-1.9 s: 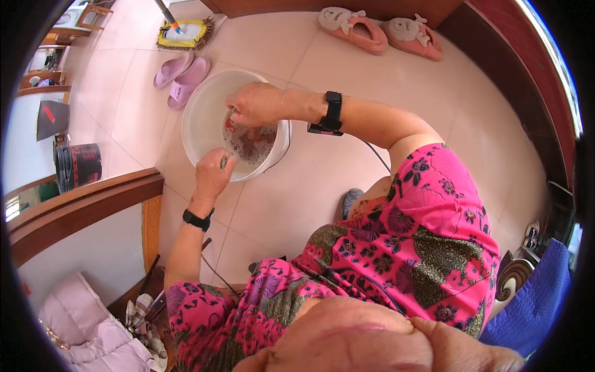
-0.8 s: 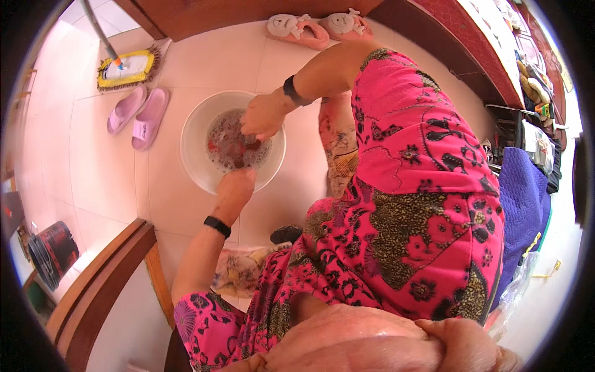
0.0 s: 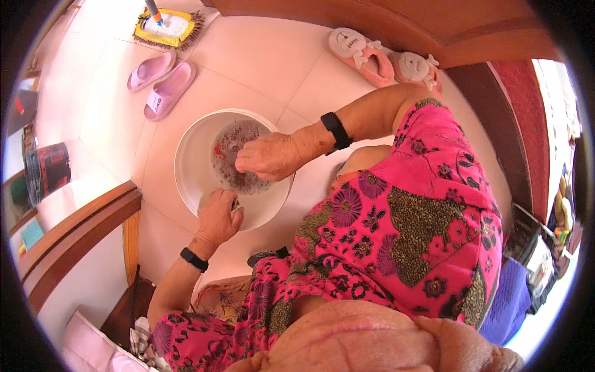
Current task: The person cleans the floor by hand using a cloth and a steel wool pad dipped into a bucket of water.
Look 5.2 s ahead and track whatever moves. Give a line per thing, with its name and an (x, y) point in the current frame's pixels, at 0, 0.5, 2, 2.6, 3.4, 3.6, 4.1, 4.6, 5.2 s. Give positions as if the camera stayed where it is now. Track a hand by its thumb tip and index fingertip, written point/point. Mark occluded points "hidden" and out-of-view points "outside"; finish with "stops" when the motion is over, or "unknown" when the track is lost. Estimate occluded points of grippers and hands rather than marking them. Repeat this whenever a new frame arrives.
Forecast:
white plastic bucket: (234, 169) (231, 190) (239, 184) (239, 188) (236, 189) (235, 192) (232, 193) (234, 194) (221, 184)
grey patterned cleaning cloth: hidden (215, 204) outside hidden hidden outside outside outside outside
steel wool pad: (234, 205) hidden (229, 223) (229, 228) (225, 227) (226, 229) (223, 232) (223, 231) (208, 219)
left hand: (238, 206)/(233, 198) (202, 200)/(210, 193) (228, 222)/(233, 210) (229, 225)/(233, 213) (226, 226)/(230, 213) (225, 228)/(229, 215) (223, 231)/(226, 218) (223, 230)/(226, 217) (210, 221)/(213, 206)
right hand: (260, 173)/(247, 171) (228, 217)/(216, 191) outside outside outside outside outside outside (285, 0)/outside

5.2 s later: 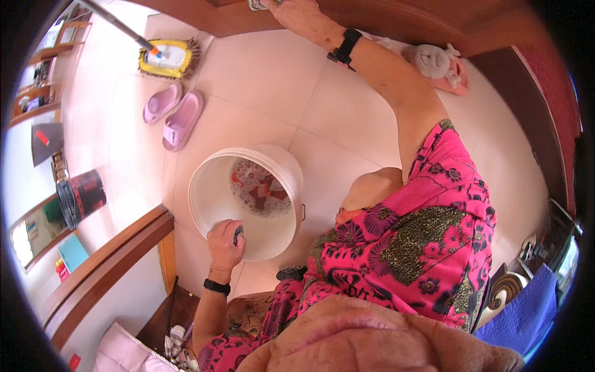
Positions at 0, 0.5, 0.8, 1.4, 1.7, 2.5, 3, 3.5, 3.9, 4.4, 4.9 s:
white plastic bucket: (245, 202) (234, 194) (232, 192) (233, 194) (231, 191) (236, 196) (241, 196) (244, 202) (250, 202) (251, 204) (252, 211)
grey patterned cleaning cloth: (259, 5) (400, 15) (415, 32) (400, 24) (424, 31) (381, 15) hidden hidden hidden hidden hidden
steel wool pad: (237, 234) (225, 230) (223, 227) (226, 228) (223, 226) (230, 230) (233, 231) (238, 235) (242, 236) (243, 237) (246, 243)
left hand: (239, 235)/(240, 223) (225, 231)/(228, 219) (225, 229)/(227, 217) (225, 231)/(228, 219) (224, 228)/(226, 216) (229, 232)/(231, 221) (232, 234)/(235, 221) (238, 237)/(239, 225) (242, 238)/(244, 226) (243, 242)/(243, 230) (245, 244)/(247, 231)
right hand: (277, 12)/(272, 2) (401, 23)/(401, 1) (422, 39)/(432, 24) (400, 23)/(415, 11) (428, 36)/(435, 18) (384, 24)/(383, 10) (321, 0)/outside (362, 12)/outside outside outside outside

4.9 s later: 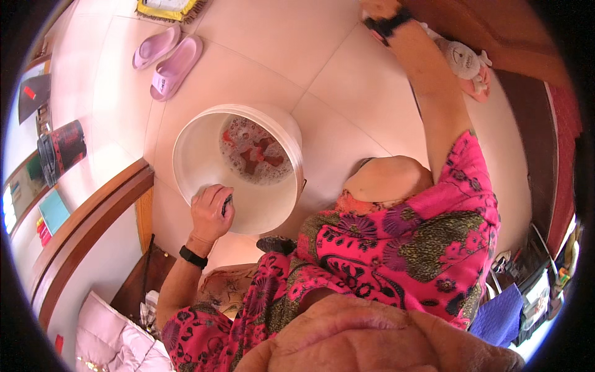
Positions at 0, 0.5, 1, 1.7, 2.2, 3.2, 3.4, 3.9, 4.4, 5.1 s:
white plastic bucket: (238, 169) (251, 165) (249, 168) (253, 182) (255, 184) (241, 170) (239, 164) (235, 162) stops
grey patterned cleaning cloth: hidden hidden outside (231, 3) (243, 44) (272, 94) (275, 94) (282, 95) (252, 66) (274, 91)
steel wool pad: (227, 204) (237, 199) (235, 202) (234, 211) (237, 212) (230, 206) (226, 197) (222, 198) stops
left hand: (226, 204)/(230, 191) (237, 200)/(240, 187) (236, 202)/(238, 189) (239, 221)/(239, 204) (240, 220)/(241, 203) (229, 205)/(232, 189) (224, 198)/(228, 184) stops
right hand: outside outside (300, 1)/outside (246, 15)/(245, 10) (263, 44)/(262, 40) (297, 86)/(283, 84) (269, 22)/(261, 17) (310, 95)/(295, 90) (275, 69)/(270, 65) (294, 96)/(290, 92)

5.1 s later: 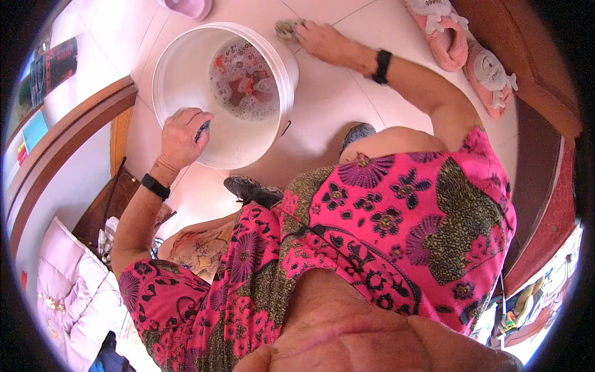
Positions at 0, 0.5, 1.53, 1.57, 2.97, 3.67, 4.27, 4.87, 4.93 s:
white plastic bucket: (224, 96) (225, 95) (228, 85) (227, 86) (235, 91) (248, 104) stops
grey patterned cleaning cloth: (289, 31) (299, 44) (320, 72) (322, 79) hidden (310, 21) outside outside outside
steel wool pad: (202, 130) (202, 129) (203, 117) (202, 118) (208, 119) (256, 103) (226, 107) (222, 116) (227, 116)
left hand: (202, 132)/(208, 118) (201, 131)/(208, 116) (203, 116)/(212, 102) (203, 118)/(211, 104) (207, 118)/(214, 105) (274, 78)/(279, 32) (211, 75)/(217, 88) (205, 86)/(216, 97) (212, 86)/(225, 91)
right hand: (309, 42)/(305, 37) outside (339, 80)/(325, 71) (341, 90)/(326, 82) outside outside outside outside outside

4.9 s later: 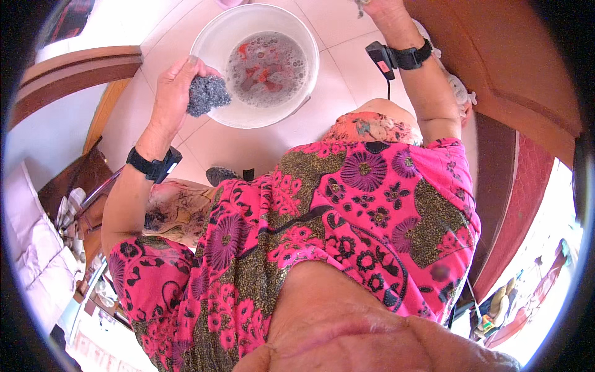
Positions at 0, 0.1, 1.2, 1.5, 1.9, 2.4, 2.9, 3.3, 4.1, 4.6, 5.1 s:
white plastic bucket: (255, 65) (255, 65) (255, 65) (255, 65) (255, 65) (255, 65) (265, 76) (300, 99) (287, 111) (318, 47) hidden
grey patterned cleaning cloth: (361, 7) (355, 7) (319, 22) (308, 27) (261, 88) (312, 89) (380, 60) (402, 103) (355, 160) (411, 160) outside
steel wool pad: (207, 95) (213, 95) (222, 70) (210, 69) (197, 69) (275, 80) (360, 56) (390, 104) hidden hidden hidden
left hand: (199, 59)/(206, 73) (206, 61)/(217, 69) (209, 37)/(222, 41) (191, 42)/(205, 42) (173, 47)/(185, 45) (148, 43)/(157, 51) (222, 141)/(221, 140) (256, 176)/(251, 172) (244, 227)/(244, 226) (177, 269)/(177, 276) (48, 56)/(49, 66)

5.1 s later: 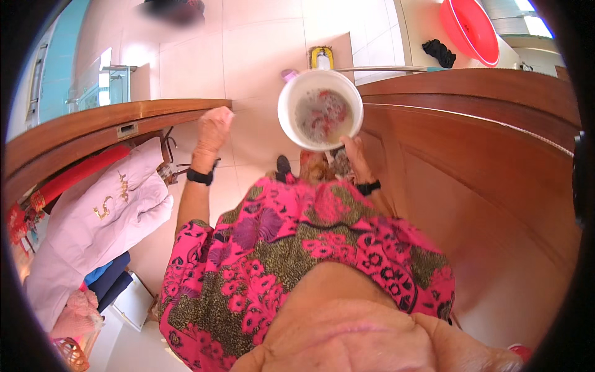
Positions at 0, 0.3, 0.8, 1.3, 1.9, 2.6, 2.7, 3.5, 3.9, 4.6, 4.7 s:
white plastic bucket: (321, 110) (320, 98) (331, 95) (376, 82) (299, 57) (251, 41) (250, 46) (261, 30) stops
grey patterned cleaning cloth: (341, 164) (341, 152) (348, 145) (379, 136) (328, 118) (284, 89) (283, 90) (281, 68) (280, 64) stops
steel wool pad: hidden hidden hidden (382, 121) (326, 101) (282, 77) (280, 78) (281, 60) (281, 56) (276, 53) (278, 51)
left hand: (230, 116)/(227, 119) (204, 164)/(202, 168) (221, 177)/(218, 180) (159, 90)/(160, 94) (109, 140)/(112, 140) (108, 107)/(111, 108) (112, 102)/(116, 102) (137, 56)/(141, 52) (139, 47)/(144, 47) (145, 66)/(141, 61) (141, 63)/(137, 61)
right hand: (343, 140)/(338, 141) (342, 125)/(340, 126) (357, 128)/(357, 118) (391, 111)/(387, 111) (327, 86)/(329, 88) (276, 59)/(281, 59) (276, 62)/(281, 61) (280, 47)/(284, 48) (280, 43)/(283, 44) (275, 40)/(278, 39) (278, 37)/(282, 38)

